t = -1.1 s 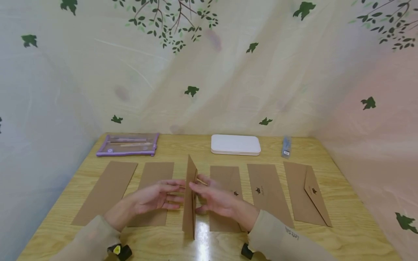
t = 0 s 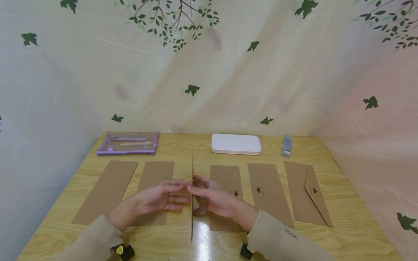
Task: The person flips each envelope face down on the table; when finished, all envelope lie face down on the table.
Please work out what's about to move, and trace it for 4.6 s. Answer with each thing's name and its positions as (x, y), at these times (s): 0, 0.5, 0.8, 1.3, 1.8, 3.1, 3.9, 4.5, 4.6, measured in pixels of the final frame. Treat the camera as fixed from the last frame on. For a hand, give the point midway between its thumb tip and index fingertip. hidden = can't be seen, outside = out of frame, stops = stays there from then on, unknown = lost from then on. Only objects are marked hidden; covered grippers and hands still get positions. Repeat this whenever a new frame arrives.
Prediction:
left hand: (187, 187) (185, 186) (183, 186) (182, 184) (180, 183) (171, 180) (190, 174) (209, 178) (210, 178)
right hand: (191, 181) (192, 180) (192, 180) (195, 179) (204, 179) (207, 183) (221, 174) (245, 174) (248, 175)

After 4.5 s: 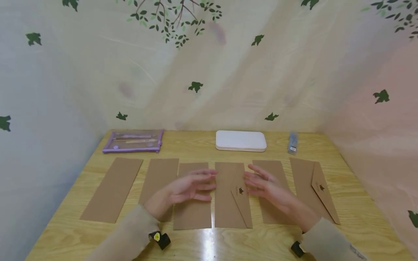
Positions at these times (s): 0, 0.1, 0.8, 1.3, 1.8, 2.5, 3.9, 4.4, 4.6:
left hand: (213, 175) (214, 176) (219, 182) (217, 180) (217, 178) (218, 175) (226, 177) stops
right hand: (250, 171) (252, 173) (251, 176) (250, 177) (249, 178) (250, 178) (240, 182) (235, 178) (235, 177)

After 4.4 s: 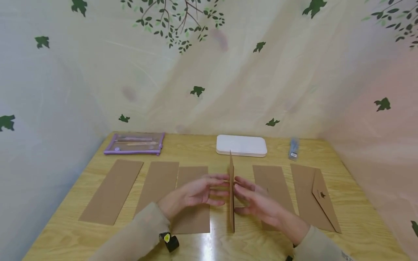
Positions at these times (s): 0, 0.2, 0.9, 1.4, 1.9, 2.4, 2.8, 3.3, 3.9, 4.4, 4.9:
left hand: (227, 180) (228, 180) (228, 183) (228, 183) (226, 183) (222, 182) (216, 181) (212, 182) (212, 183) (213, 184) (220, 182)
right hand: (235, 182) (235, 181) (234, 180) (234, 181) (234, 178) (238, 177) (244, 180) (250, 183) (253, 187) (254, 187) (262, 180)

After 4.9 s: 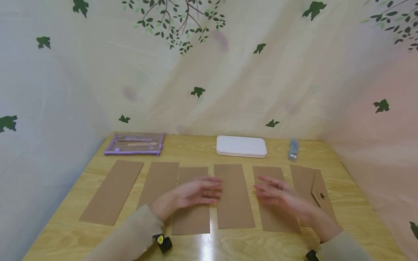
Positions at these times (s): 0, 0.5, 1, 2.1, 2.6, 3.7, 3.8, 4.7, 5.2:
left hand: (221, 183) (249, 182) (256, 185) (254, 185) (255, 184) (256, 181) (257, 181) (262, 182) (265, 182)
right hand: (263, 181) (291, 177) (292, 184) (290, 187) (291, 187) (289, 188) (290, 188) (290, 188) (287, 185)

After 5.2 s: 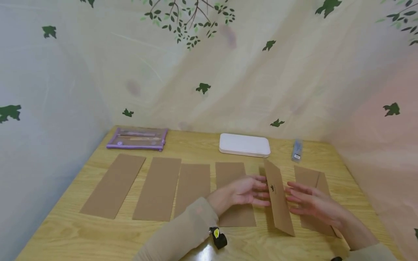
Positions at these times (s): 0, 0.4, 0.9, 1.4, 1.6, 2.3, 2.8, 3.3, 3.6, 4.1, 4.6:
right hand: (291, 186) (284, 185) (277, 182) (283, 180) (284, 181) (284, 182) (286, 182) (294, 183) (295, 185) (293, 189) (296, 190)

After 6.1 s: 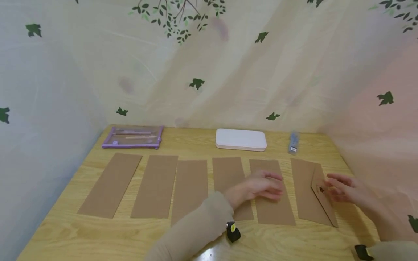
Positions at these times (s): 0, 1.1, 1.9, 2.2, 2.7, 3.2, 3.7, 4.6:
left hand: (283, 184) (295, 183) (297, 185) (297, 184) (297, 184) (298, 182) (300, 185) (302, 187)
right hand: (326, 178) (326, 184) (327, 185) (325, 184) (326, 185) (326, 184) (320, 184) (314, 182)

